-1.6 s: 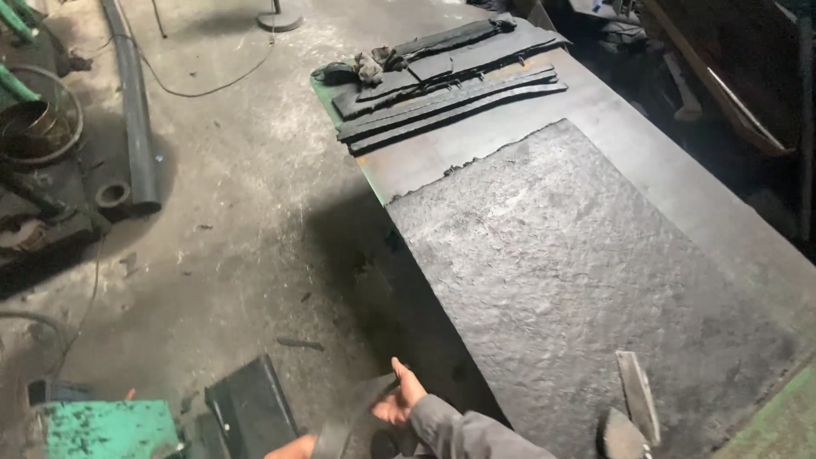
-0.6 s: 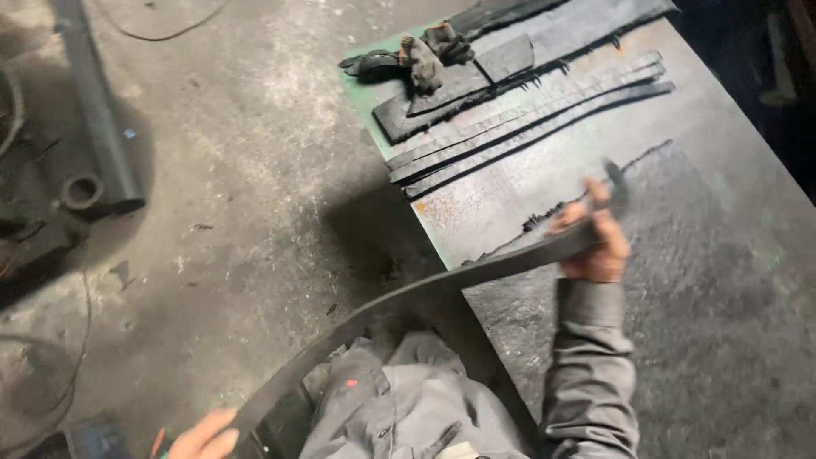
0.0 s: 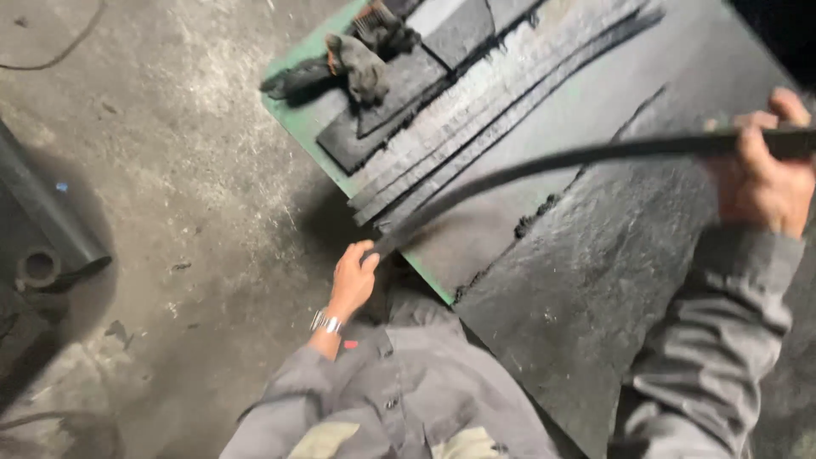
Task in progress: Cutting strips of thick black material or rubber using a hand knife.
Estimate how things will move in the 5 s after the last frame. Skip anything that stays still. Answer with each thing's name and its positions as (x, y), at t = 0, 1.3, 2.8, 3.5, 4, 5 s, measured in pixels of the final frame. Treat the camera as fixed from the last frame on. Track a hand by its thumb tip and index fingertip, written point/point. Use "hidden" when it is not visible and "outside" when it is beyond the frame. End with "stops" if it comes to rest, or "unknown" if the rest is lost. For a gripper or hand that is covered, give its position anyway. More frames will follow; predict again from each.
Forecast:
long black rubber strip: (561, 161) (553, 92) (601, 49) (604, 58) (610, 66) (588, 64)
left hand: (374, 260)/(371, 248) (369, 267)/(359, 263) (441, 206)/(418, 171) (450, 205)/(434, 157) (451, 209)/(436, 161) (432, 218)/(419, 172)
right hand: (740, 140)/(776, 108) (693, 29)/(692, 25) (550, 107)/(593, 106) (547, 124)/(580, 120) (541, 132)/(576, 132) (522, 124)/(567, 129)

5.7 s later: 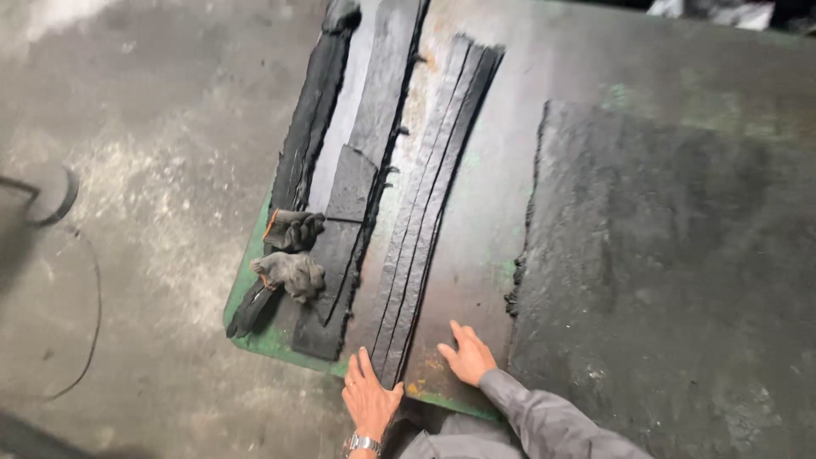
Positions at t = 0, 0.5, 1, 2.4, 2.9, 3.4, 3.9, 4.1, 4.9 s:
long black rubber strip: (431, 217) (254, 319) stops
large black rubber sheet: (676, 280) (676, 280) (676, 280) (547, 270) (595, 280) (591, 285) (607, 294) (603, 313) (518, 282)
left hand: (402, 385)/(363, 348) (410, 423)/(369, 398) outside/(405, 426) (449, 446)/(444, 452) (460, 433)/(451, 430) (470, 446)/(465, 443) (503, 429)/(492, 427) (507, 442)/(499, 443) outside
right hand: (444, 347)/(455, 321) (516, 409)/(531, 387) outside outside unknown

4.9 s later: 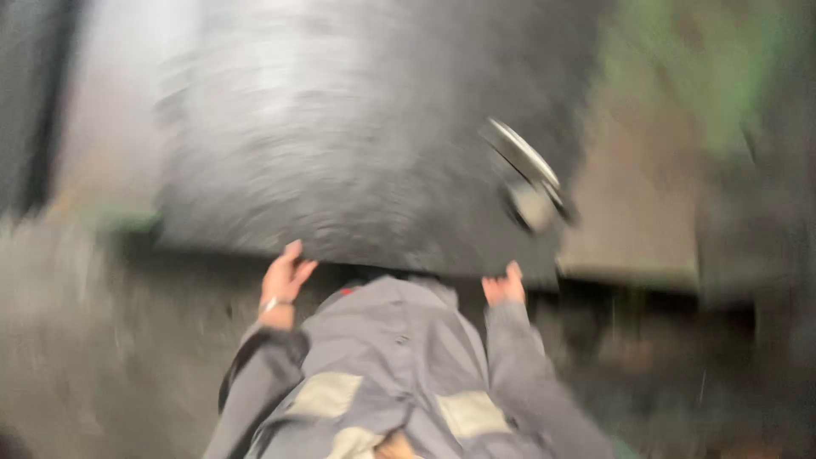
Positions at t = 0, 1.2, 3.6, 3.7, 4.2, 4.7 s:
large black rubber sheet: (376, 115) (409, 141) (452, 164) (421, 155) (420, 161) (446, 165)
left hand: (297, 246)/(305, 244) (321, 308)/(325, 299) (268, 248)/(292, 236) (314, 266)/(317, 270) (353, 317)/(374, 327) (328, 353)/(346, 363)
right hand: (516, 266)/(503, 266) (530, 301)/(500, 294) (508, 361)/(499, 345) (504, 333)/(502, 319) (556, 310)/(531, 300) (555, 305)/(532, 303)

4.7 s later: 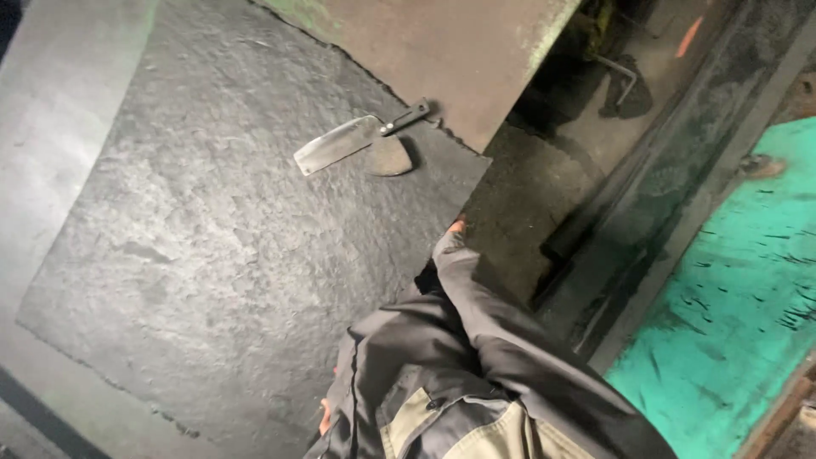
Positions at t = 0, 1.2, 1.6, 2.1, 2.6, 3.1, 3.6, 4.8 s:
large black rubber sheet: (249, 217) (202, 134) stops
cleaver knife with black handle: (353, 140) hidden hidden (465, 145) (453, 115) (406, 142) (430, 74) (207, 354)
left hand: (325, 443)/(351, 428) (290, 413)/(296, 402) (246, 401)/(254, 388) (188, 341)/(205, 303) (191, 341)/(220, 313) (192, 368)/(219, 339) (175, 392)/(203, 360) (216, 360)/(207, 353)

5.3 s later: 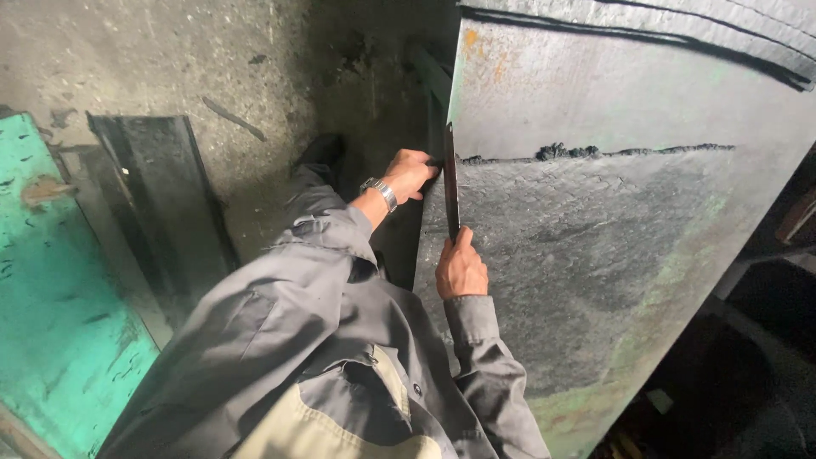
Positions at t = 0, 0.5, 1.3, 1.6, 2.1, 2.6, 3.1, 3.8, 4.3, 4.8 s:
cleaver knife with black handle: (451, 189) (445, 148) (449, 217) (442, 175) (445, 208) (450, 227) (443, 176) (446, 219) (446, 180) (446, 196)
left hand: (436, 171)/(438, 164) (435, 157)/(435, 158) (428, 155)/(430, 159) (434, 162)/(428, 170) (429, 169)/(423, 177) (426, 162)/(420, 164) (437, 181)/(428, 188) (429, 172)/(423, 180) (442, 185)/(434, 189) (438, 186)/(430, 193)
right hand: (448, 239)/(461, 238) (441, 199)/(455, 198) (447, 261)/(464, 254) (444, 213)/(457, 211) (443, 255)/(457, 251) (448, 270)/(463, 262) (442, 222)/(456, 216) (445, 264)/(462, 253) (446, 221)/(460, 217) (449, 244)/(460, 241)

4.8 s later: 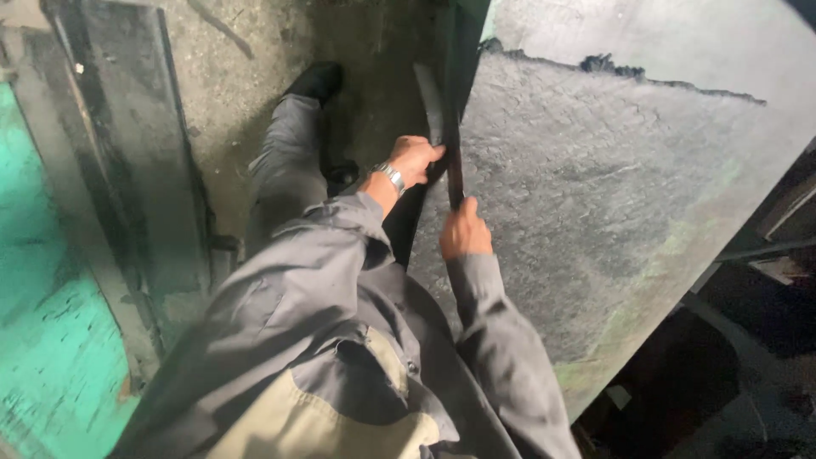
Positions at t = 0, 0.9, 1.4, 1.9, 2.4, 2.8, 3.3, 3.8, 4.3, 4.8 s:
cleaver knife with black handle: (454, 163) (455, 150) (454, 174) (457, 200) (462, 159) (461, 176) (459, 205) (458, 151) (459, 162) (459, 196)
narrow black rubber strip: (435, 121) (438, 143) (434, 141) (428, 136) (442, 141) (439, 130) (431, 130) (438, 141) (436, 122) (431, 124)
right hand: (453, 215)/(465, 212) (451, 198)/(465, 194) (452, 216)/(466, 211) (454, 252)/(466, 247) (457, 204)/(469, 204) (456, 225)/(467, 223) (456, 250)/(467, 250) (457, 193)/(468, 192) (455, 210)/(467, 210) (455, 238)/(466, 237)

